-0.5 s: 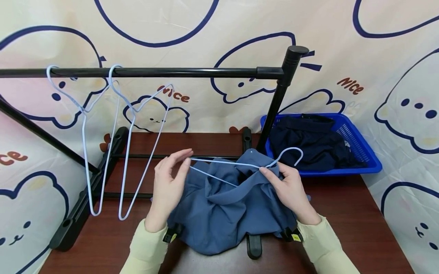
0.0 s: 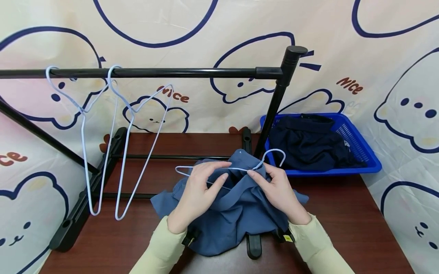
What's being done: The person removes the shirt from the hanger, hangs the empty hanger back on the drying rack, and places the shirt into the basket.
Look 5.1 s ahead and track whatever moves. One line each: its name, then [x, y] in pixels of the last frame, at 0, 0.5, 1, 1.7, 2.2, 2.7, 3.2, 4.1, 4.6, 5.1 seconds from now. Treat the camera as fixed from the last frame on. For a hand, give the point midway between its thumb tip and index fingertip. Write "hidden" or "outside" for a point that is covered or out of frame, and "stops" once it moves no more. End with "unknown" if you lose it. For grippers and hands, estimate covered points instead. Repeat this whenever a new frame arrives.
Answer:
light blue wire hanger: [239, 171] [235, 176] [220, 179] [205, 177] [204, 179] [195, 183] [175, 183] [147, 176] [139, 176] [133, 177]
left hand: [224, 170] [227, 174] [210, 170] [190, 163] [201, 163] [194, 161] [166, 163] [132, 160] [125, 162] [119, 165]
right hand: [246, 173] [242, 174] [244, 176] [249, 176] [245, 177] [244, 176] [246, 175] [249, 166] [251, 158] [251, 141]

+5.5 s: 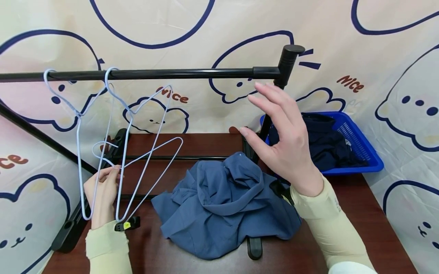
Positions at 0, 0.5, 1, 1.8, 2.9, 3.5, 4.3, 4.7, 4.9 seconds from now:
light blue wire hanger: [126, 177] [117, 175] [103, 167] [75, 150] [45, 118] [51, 123] [44, 126] [41, 129] [41, 129]
left hand: [116, 165] [104, 166] [89, 161] [53, 143] [6, 105] [18, 110] [14, 105] [37, 118] [49, 126]
right hand: [241, 114] [219, 77] [217, 69] stops

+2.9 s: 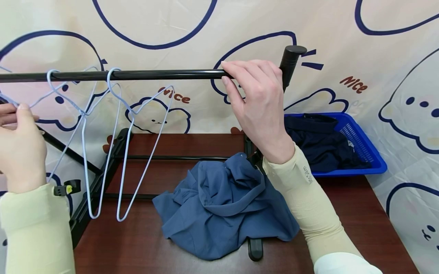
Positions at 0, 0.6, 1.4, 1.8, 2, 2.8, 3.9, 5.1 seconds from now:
light blue wire hanger: [48, 118] [54, 123] [47, 126] [45, 129] stops
left hand: [11, 105] [23, 110] [18, 105] [41, 117] [53, 126] [109, 157] [189, 176] [210, 200]
right hand: [218, 69] [218, 70] [218, 69] [218, 69] [218, 69] [218, 69] [215, 78] [234, 203]

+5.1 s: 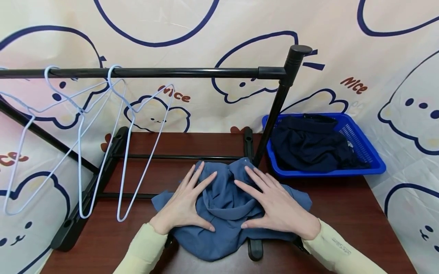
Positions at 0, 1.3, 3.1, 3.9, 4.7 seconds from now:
blue-gray shirt: [228, 207] [232, 205] [344, 125] [329, 138] [316, 142]
left hand: [211, 200] [217, 194] [321, 120] [313, 146] [306, 154]
right hand: [235, 203] [240, 198] [360, 113] [345, 132] [319, 141]

